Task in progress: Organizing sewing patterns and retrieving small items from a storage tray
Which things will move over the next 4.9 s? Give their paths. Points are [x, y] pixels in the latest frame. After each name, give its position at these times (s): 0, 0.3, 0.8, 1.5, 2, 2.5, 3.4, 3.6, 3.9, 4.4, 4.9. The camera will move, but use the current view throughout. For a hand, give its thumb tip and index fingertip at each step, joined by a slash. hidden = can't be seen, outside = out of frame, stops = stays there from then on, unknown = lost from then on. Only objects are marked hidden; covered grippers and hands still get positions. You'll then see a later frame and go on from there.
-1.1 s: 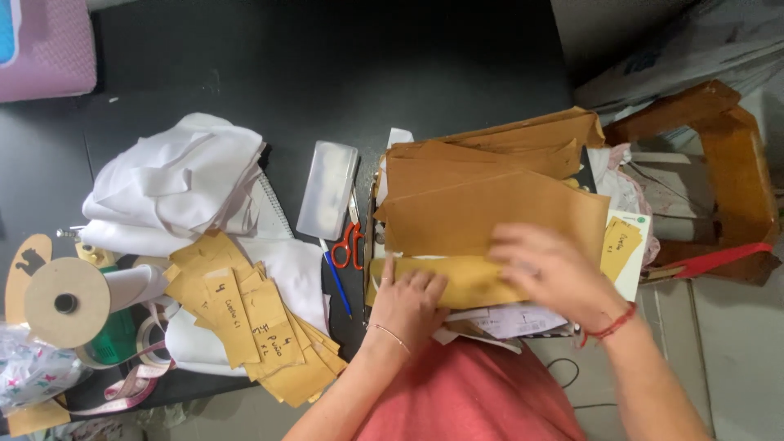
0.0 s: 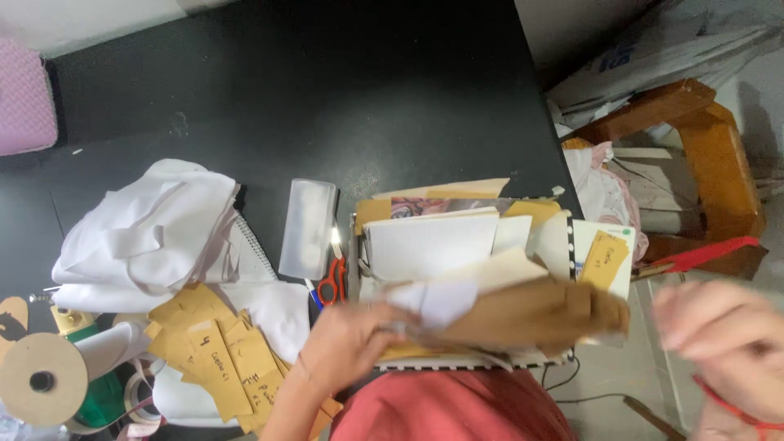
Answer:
stack of brown paper patterns: [527, 312] [506, 359] [475, 388] stops
white spiral notebook: [431, 247] [431, 247] [433, 296] [437, 322] [450, 315] stops
card with portrait photo: hidden hidden [445, 240] [433, 276] [429, 298] [434, 296] hidden hidden hidden hidden hidden
card with pink graffiti print: [441, 208] [441, 208] [441, 208] [441, 208] [441, 232] [446, 244] hidden hidden hidden hidden hidden
small yellow pattern pieces: hidden hidden hidden hidden [451, 214] [451, 214] [458, 252] [459, 275] [460, 280] [470, 296] [463, 292]
beige pattern sheet: [447, 190] [447, 190] [447, 190] [447, 190] [447, 190] [447, 190] [436, 227] [445, 229] [448, 231] hidden hidden
left hand: [398, 326]/[415, 324] [378, 360]/[398, 360] [399, 314]/[398, 304] [442, 351]/[435, 336] [384, 228]/[383, 218] [390, 229]/[389, 227] [409, 279]/[410, 260] [426, 306]/[418, 293] [407, 287]/[403, 258] [414, 306]/[422, 304] [417, 279]/[397, 233]
right hand: [681, 339]/[672, 350] [521, 251]/[511, 220] [500, 307]/[477, 307] [491, 289]/[479, 280] [488, 310]/[479, 306] [487, 302]/[480, 300] [517, 284]/[500, 242] [516, 287]/[514, 289] [513, 290]/[510, 295] [514, 294]/[512, 301] [508, 294]/[509, 301]

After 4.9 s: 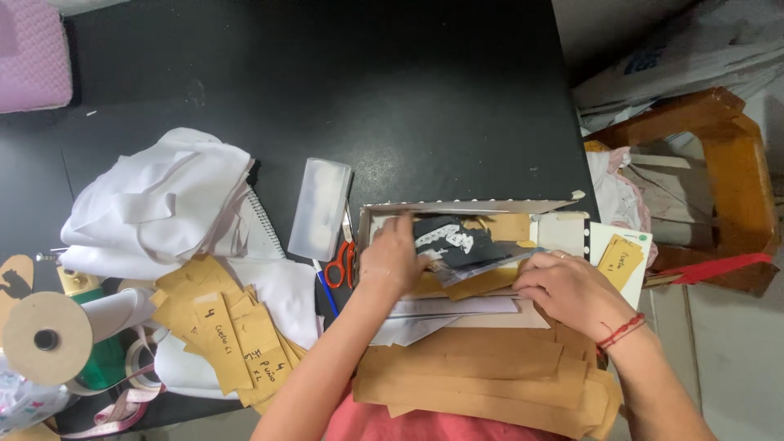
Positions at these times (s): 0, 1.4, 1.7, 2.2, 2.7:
cardboard storage box: [474, 282] [474, 282] [474, 282] [467, 286] [447, 257]
stack of brown paper patterns: [484, 380] [480, 253] [478, 209] [478, 209] [461, 172]
bunch of yellow pattern strips: hidden [462, 324] [474, 308] [474, 308] [463, 262]
left hand: [427, 268]/[409, 221] [383, 291]/[362, 258] [424, 354]/[413, 356] [450, 377]/[426, 339] [434, 342]/[396, 305]
right hand: [519, 290]/[518, 297] [539, 327]/[567, 268] [588, 335]/[590, 328] [504, 380]/[493, 347] [500, 325]/[497, 262]

